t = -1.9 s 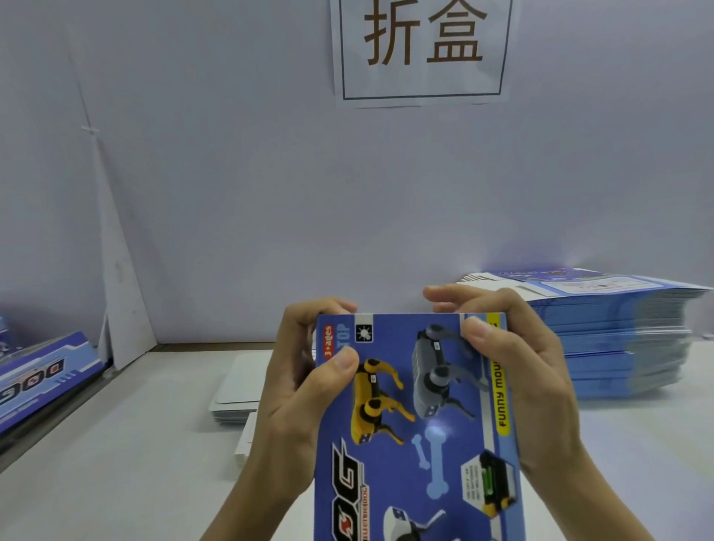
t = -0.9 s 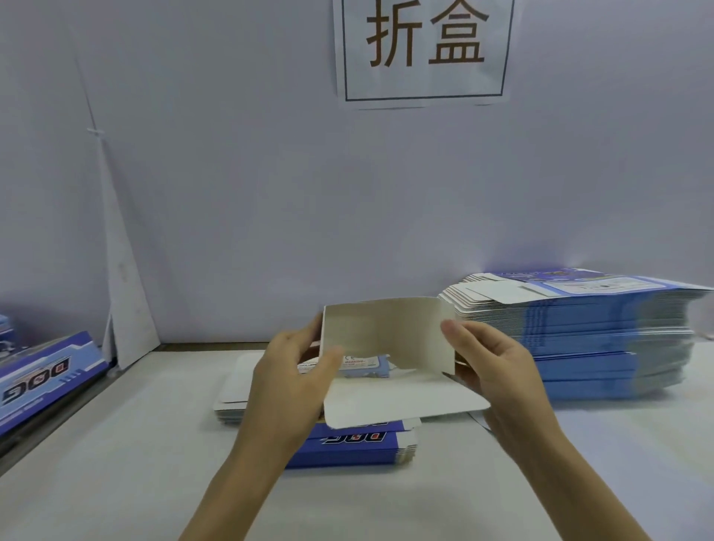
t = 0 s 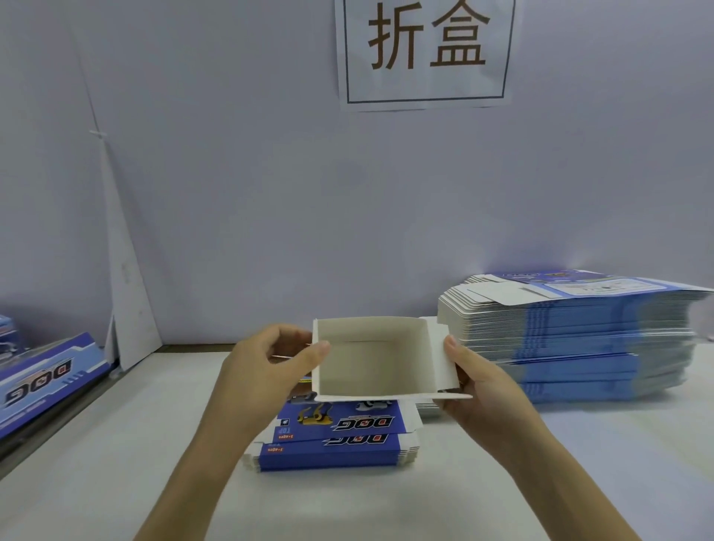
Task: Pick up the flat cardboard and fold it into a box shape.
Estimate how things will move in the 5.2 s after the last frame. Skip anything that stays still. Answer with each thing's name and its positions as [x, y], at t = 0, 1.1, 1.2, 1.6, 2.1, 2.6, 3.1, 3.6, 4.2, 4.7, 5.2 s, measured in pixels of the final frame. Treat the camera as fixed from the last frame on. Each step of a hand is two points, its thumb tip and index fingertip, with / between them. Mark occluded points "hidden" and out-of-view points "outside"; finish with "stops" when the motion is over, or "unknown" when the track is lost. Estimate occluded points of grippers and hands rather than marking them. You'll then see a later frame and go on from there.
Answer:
blue robot dog toy box: [379, 359] [423, 453] [411, 443] [366, 406] [319, 368] [322, 372] [316, 364] [333, 363] [367, 328] [217, 295] outside
blue robot dog toy box: [338, 413] [338, 413] [338, 413] [338, 413] [338, 413] [338, 413] [338, 413] [338, 413] [338, 413] [338, 413] [327, 396]
left hand: [322, 340]/[317, 338] [404, 533]/[420, 339] unknown

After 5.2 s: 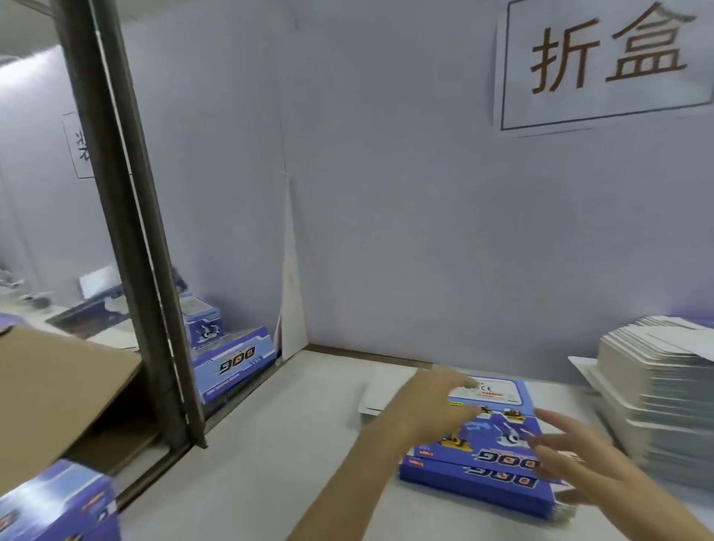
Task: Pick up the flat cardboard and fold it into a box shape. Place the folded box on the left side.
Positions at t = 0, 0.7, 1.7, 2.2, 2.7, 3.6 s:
blue robot dog toy box: [480, 424] [471, 355] [512, 345] [520, 363] [521, 368] [546, 391]
left hand: [478, 405]/[473, 368] [470, 358]/[474, 335] [503, 363]/[513, 344] [504, 366]/[494, 360] [499, 368]/[493, 360] [515, 376]/[481, 304]
right hand: [535, 448]/[526, 419] [623, 368]/[650, 322] [598, 348]/[603, 316] [592, 367]/[590, 346] [602, 372]/[595, 347] [587, 412]/[584, 315]

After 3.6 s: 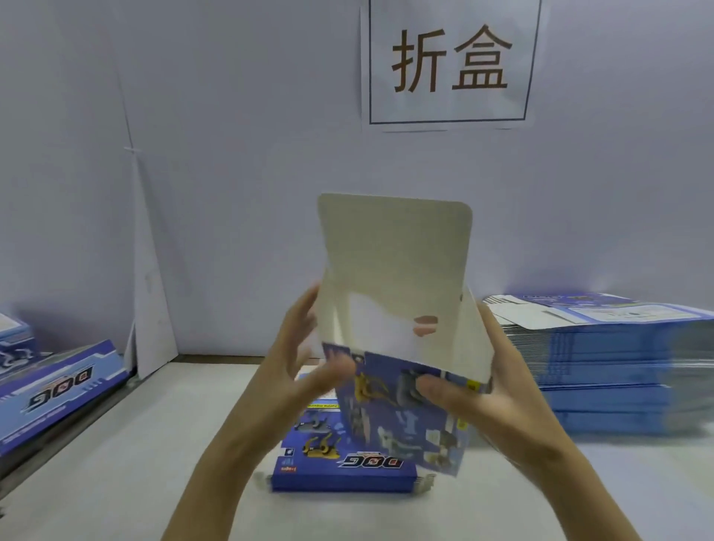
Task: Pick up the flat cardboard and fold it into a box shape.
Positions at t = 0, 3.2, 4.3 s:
blue robot dog toy box: [402, 374] [389, 355] [353, 349]
left hand: [355, 366]/[339, 293] [358, 320]/[340, 264] [375, 424]/[345, 284]
right hand: [422, 392]/[423, 297] [487, 323]/[464, 318] [464, 324]/[450, 273]

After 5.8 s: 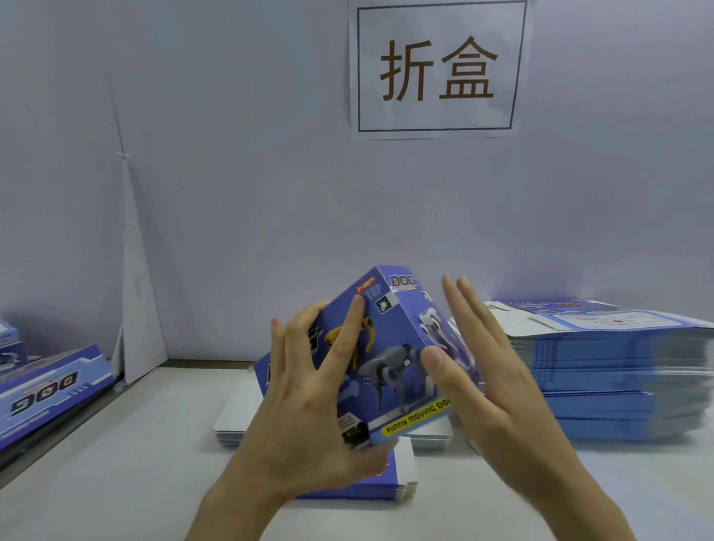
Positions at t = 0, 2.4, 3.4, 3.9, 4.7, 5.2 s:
blue robot dog toy box: [363, 357] [387, 345] [380, 348] [349, 355] [378, 388] [365, 385]
left hand: [399, 440]/[364, 287] [341, 407]/[311, 308] [303, 338]/[326, 335] [402, 417]/[293, 283] [399, 457]/[324, 293] [404, 475]/[351, 306]
right hand: [428, 359]/[433, 277] [465, 330]/[459, 338] [447, 352]/[427, 344] [428, 365]/[413, 366] [492, 320]/[476, 306] [512, 319]/[508, 303]

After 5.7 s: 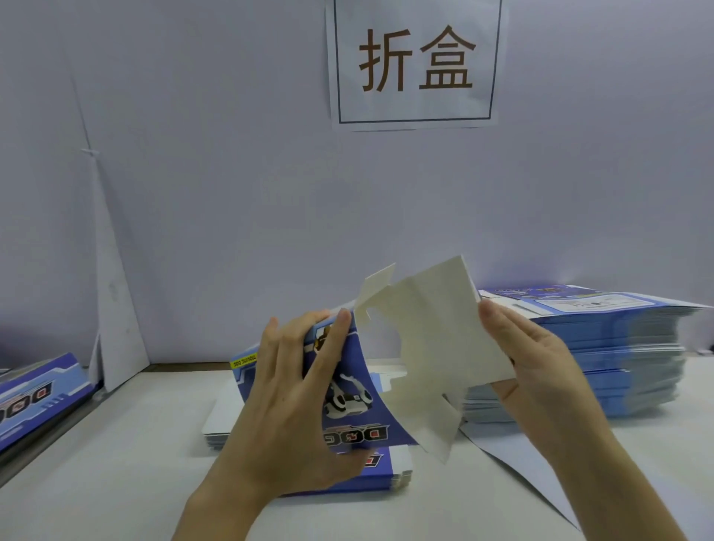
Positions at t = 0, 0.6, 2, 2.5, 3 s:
blue robot dog toy box: [340, 379] [344, 353] [386, 333] [94, 337] outside
left hand: [381, 445]/[343, 303] [338, 330]/[281, 280] [376, 367]/[327, 304] unknown
right hand: [489, 309]/[454, 304] [365, 404]/[388, 316] [429, 354]/[401, 341] unknown

